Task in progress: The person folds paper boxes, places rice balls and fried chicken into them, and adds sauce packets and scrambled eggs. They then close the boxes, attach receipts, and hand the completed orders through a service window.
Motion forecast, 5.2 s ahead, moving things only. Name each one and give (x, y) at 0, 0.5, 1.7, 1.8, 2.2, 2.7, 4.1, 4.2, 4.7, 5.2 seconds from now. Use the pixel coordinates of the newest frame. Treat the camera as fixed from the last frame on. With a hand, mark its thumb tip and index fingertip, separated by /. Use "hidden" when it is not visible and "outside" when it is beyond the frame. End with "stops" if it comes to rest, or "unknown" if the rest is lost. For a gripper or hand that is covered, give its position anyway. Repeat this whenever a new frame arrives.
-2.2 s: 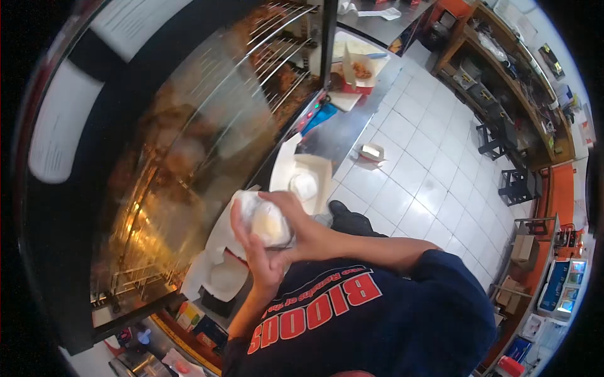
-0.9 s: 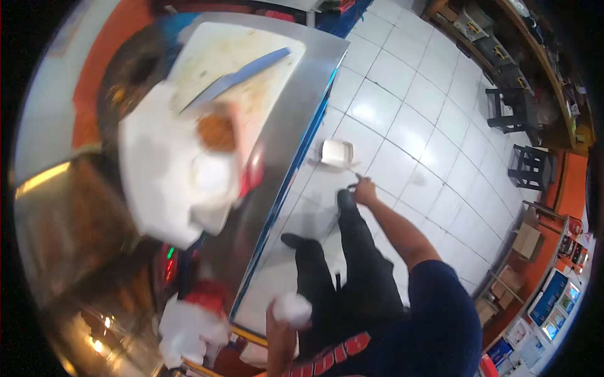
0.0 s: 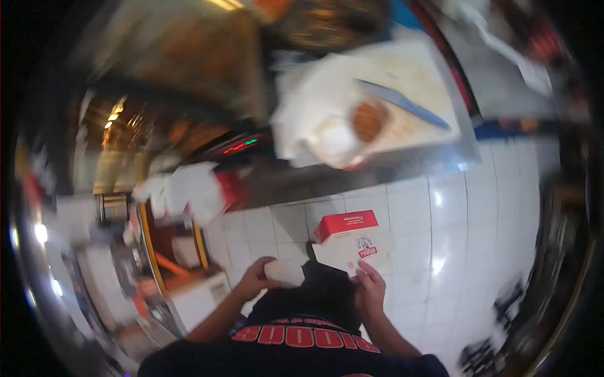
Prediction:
wrapped rice ball: (284, 273) (232, 246) (248, 181) stops
red and white paper box: (349, 240) (261, 185) (249, 180) stops
left hand: (279, 285)/(275, 260) (209, 258)/(210, 239) (235, 148)/(232, 136) (241, 132)/(236, 120) (255, 106)/(246, 85) (220, 207)/(217, 197) (170, 224)/(168, 218) (172, 226)/(158, 221) (203, 233)/(197, 226) (193, 244)/(188, 236)
right hand: (360, 269)/(359, 262) (198, 182)/(203, 172) (333, 74)/(344, 77) (315, 52)/(325, 58) (267, 83)/(243, 72) (198, 118)/(209, 102) (171, 209)/(161, 189) (161, 199)/(158, 178) (141, 190)/(157, 165) (218, 76)/(208, 71)

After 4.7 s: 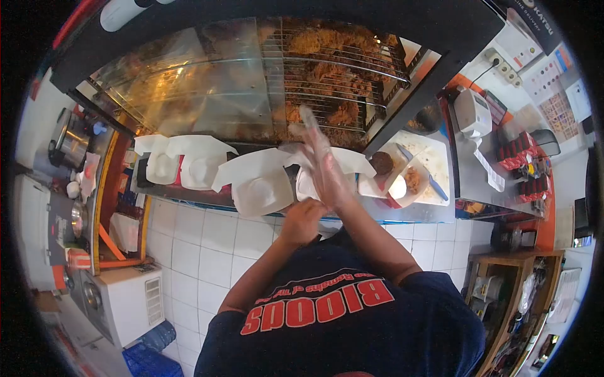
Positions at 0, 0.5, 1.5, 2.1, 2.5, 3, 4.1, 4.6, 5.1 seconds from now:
fried chicken piece: hidden hidden (330, 171) (331, 189) stops
fried chicken piece: hidden hidden hidden hidden hidden hidden (298, 158) (274, 181) (274, 181)
left hand: (319, 217)/(325, 208) (288, 225)/(286, 216) (313, 212)/(315, 202) (313, 208)/(314, 203) (301, 221)/(302, 213) (266, 233)/(267, 228) (261, 220)/(261, 214) (265, 217)/(265, 207) (255, 219)/(252, 209)
right hand: (325, 148)/(313, 131) (325, 85)/(318, 73) (326, 185)/(335, 162) (361, 175)/(361, 166) (325, 108)/(323, 99) (331, 98)/(329, 87) (300, 168)/(298, 155) (299, 161)/(300, 144) (335, 92)/(336, 87)

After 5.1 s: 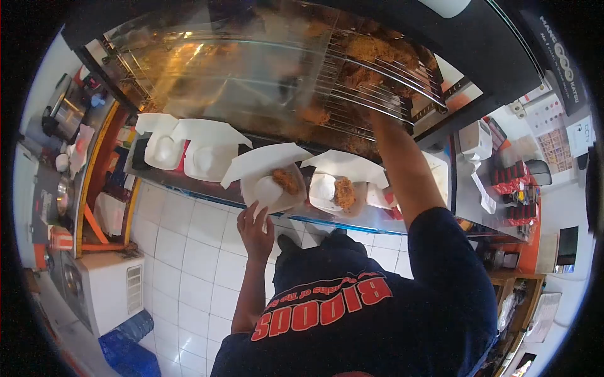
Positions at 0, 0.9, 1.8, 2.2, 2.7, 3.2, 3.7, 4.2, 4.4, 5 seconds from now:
fried chicken piece: hidden (347, 142) (214, 150) (225, 161) stops
fried chicken piece: hidden hidden hidden hidden hidden hidden (357, 128) (322, 162) (293, 156) (198, 174)
left hand: (268, 219)/(266, 209) (261, 226)/(260, 218) (231, 255)/(227, 248) (222, 251)/(217, 243) (250, 228)/(250, 219) (258, 276)/(254, 267) (204, 251)/(202, 242) (190, 225)/(190, 216) (189, 233)/(187, 224) (163, 252)/(159, 245)
right hand: (360, 100)/(361, 95) (367, 143)/(355, 135) (215, 162)/(216, 156) (301, 133)/(303, 130) (310, 115)/(319, 112) (344, 78)/(350, 73) (379, 132)/(373, 120) (333, 175)/(329, 149) (299, 166)/(297, 143) (176, 183)/(179, 163)

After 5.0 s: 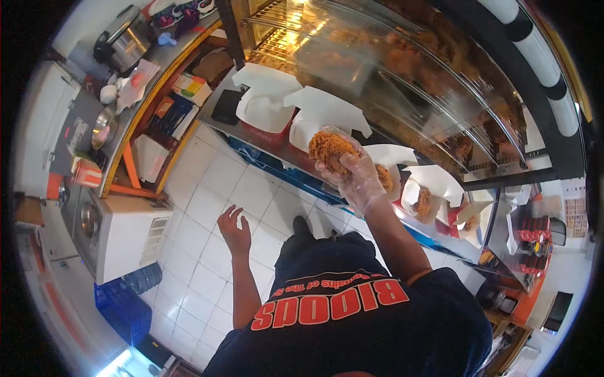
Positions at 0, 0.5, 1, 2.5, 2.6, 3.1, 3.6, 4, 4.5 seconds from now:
fried chicken piece: (331, 151) (317, 145) (274, 110) hidden hidden hidden (485, 201) hidden hidden
white paper receipt: hidden hidden hidden hidden hidden (514, 49) (522, 64) (493, 236) hidden
left hand: (244, 219)/(242, 210) (237, 218)/(236, 210) (237, 208)/(234, 200) (411, 229)/(415, 221) (425, 235)/(427, 227) (474, 204)/(475, 196) (522, 145)/(525, 130) (444, 192)/(444, 185) (461, 257)/(470, 247)
right hand: (340, 158)/(336, 137) (312, 148)/(314, 129) (270, 121)/(272, 111) (516, 202)/(518, 208) (511, 179)/(513, 182) (516, 177)/(515, 173) (566, 162)/(572, 151) (495, 244)/(504, 240) (468, 244)/(475, 236)

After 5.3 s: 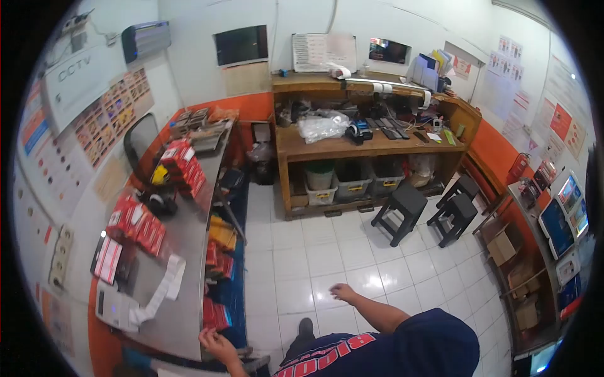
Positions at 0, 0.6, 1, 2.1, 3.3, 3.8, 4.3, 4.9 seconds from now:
boxed order in plastic bag: (340, 73) (340, 73) (340, 73) (343, 65) (393, 67) (391, 63) hidden hidden
left hand: (217, 336)/(215, 332) (347, 172)/(350, 168) (363, 141)/(366, 140) (348, 70)/(337, 63) (395, 75)/(385, 69) (383, 91)/(381, 90) (371, 176)/(363, 180) (304, 299)/(297, 307)
right hand: (332, 293)/(331, 293) (406, 276)/(405, 279) (411, 213)/(411, 216) (400, 155)/(399, 156) (418, 141)/(417, 143) (404, 156)/(403, 159) (355, 166)/(355, 168) (284, 225)/(285, 225)

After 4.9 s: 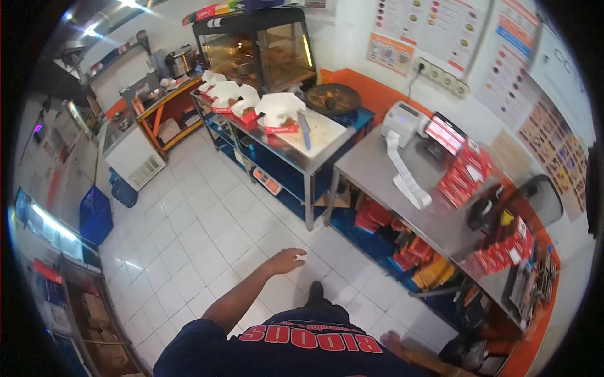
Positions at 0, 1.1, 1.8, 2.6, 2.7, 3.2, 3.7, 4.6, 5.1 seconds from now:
paper box with rice and chicken: (279, 117) (282, 122) (368, 158) (448, 200) stops
white paper receipt: hidden hidden (407, 157) (444, 225) (446, 225) stops
left hand: (306, 265)/(307, 255) (269, 130)/(275, 128) (348, 159)/(354, 156) (441, 198)/(437, 196) (439, 198)/(434, 196) (474, 198)/(473, 199) (492, 203)/(490, 200) (492, 201)/(489, 194) (525, 220)/(525, 209)
right hand: (389, 327)/(388, 327) (295, 118)/(300, 116) (409, 158)/(411, 157) (447, 227)/(452, 227) (451, 230)/(455, 230) (509, 296)/(510, 296) (537, 257)/(538, 256) (538, 233)/(541, 232) (544, 235)/(544, 229)

